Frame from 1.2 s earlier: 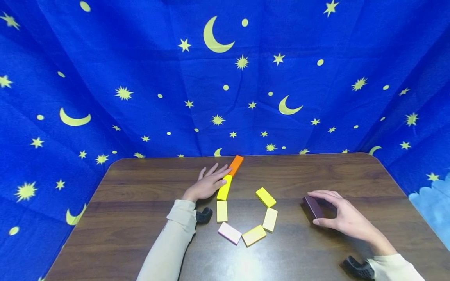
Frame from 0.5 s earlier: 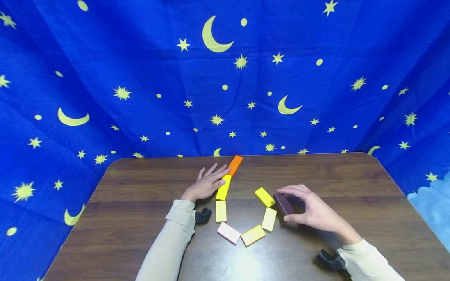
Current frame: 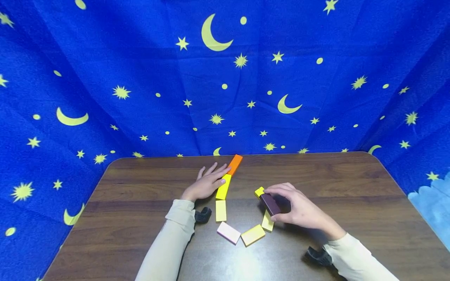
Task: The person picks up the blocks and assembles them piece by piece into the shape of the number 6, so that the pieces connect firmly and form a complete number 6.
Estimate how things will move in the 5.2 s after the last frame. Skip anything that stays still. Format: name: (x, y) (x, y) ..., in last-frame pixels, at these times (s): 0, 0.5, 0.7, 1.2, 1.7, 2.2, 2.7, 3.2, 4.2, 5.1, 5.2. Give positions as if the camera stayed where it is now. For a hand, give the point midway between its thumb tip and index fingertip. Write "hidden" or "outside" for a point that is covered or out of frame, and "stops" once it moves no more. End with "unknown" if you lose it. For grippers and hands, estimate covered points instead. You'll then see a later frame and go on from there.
dark purple block: (270, 205) (256, 203) (253, 200) (245, 197) (239, 199) (238, 197) stops
right hand: (266, 206) (252, 203) (248, 200) (239, 197) (231, 200) (230, 199) (230, 199) (233, 199) (232, 199) (235, 199) (236, 198)

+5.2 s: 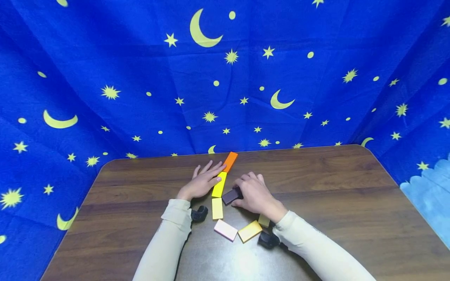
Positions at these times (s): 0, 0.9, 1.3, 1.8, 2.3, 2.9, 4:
right hand: (231, 196) (257, 191) (257, 191) (251, 192) (249, 193) (253, 192) (263, 217)

